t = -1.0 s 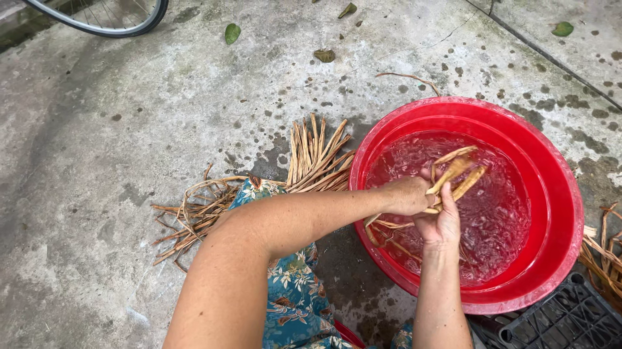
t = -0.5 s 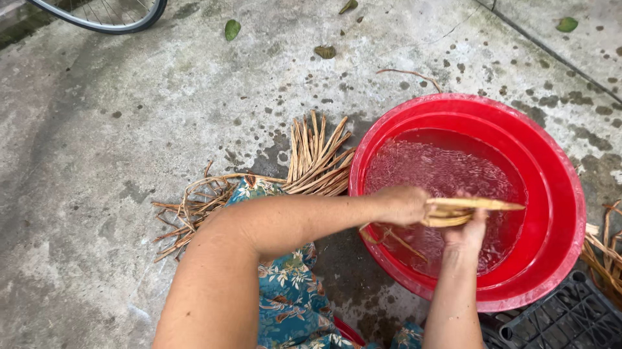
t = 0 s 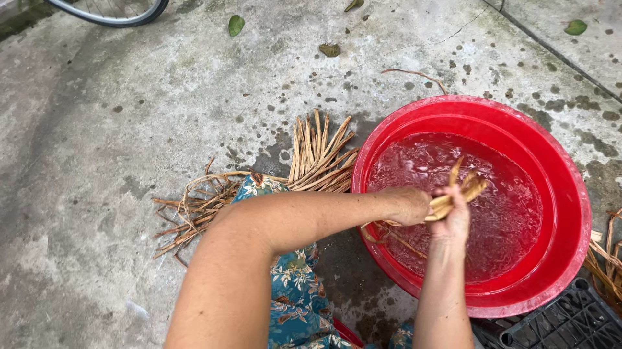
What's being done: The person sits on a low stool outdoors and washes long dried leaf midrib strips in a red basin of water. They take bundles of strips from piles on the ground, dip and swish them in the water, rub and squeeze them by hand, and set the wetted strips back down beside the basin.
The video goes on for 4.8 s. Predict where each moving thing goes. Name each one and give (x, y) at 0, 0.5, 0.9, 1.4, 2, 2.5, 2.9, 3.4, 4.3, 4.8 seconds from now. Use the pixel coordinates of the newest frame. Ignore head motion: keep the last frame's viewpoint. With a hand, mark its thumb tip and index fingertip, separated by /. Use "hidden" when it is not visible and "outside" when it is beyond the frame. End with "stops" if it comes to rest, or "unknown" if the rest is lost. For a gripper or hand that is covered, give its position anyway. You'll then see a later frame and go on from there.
small bundle of dried leaf strips: (447, 201) (454, 192) (453, 229) (432, 235) (419, 202) (450, 168) (443, 169) (511, 179) (435, 157) (444, 232)
left hand: (431, 219)/(418, 222) (440, 211)/(424, 221) (436, 230)/(423, 237) (423, 239)/(406, 240) (429, 202)/(417, 201) (406, 189)/(411, 173) (400, 192)/(404, 178) (466, 211)/(448, 206) (385, 160)/(374, 169) (410, 231)/(396, 224)
right hand: (461, 185)/(454, 185) (453, 184)/(447, 176) (513, 213)/(490, 204) (494, 214)/(492, 208) (417, 198)/(419, 182) (418, 219)/(427, 215) (444, 239)/(450, 241) (476, 189)/(469, 184) (471, 193)/(439, 187) (485, 216)/(482, 212)

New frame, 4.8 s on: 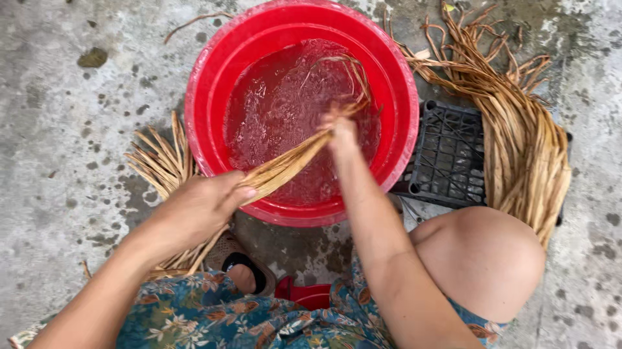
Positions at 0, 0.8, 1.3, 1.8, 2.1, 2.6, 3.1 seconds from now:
small bundle of dried leaf strips: (306, 150) (270, 87) (282, 100) outside outside (543, 216) hidden
left hand: (253, 190)/(248, 188) (262, 193)/(252, 176) (209, 151)/(204, 136) (214, 133)/(211, 114) (208, 138)/(204, 118) (195, 141)/(195, 122) (103, 167)/(88, 153)
right hand: (336, 105)/(331, 103) (290, 139)/(294, 130) (319, 165)/(326, 153) outside outside (540, 208)/(564, 201) unknown

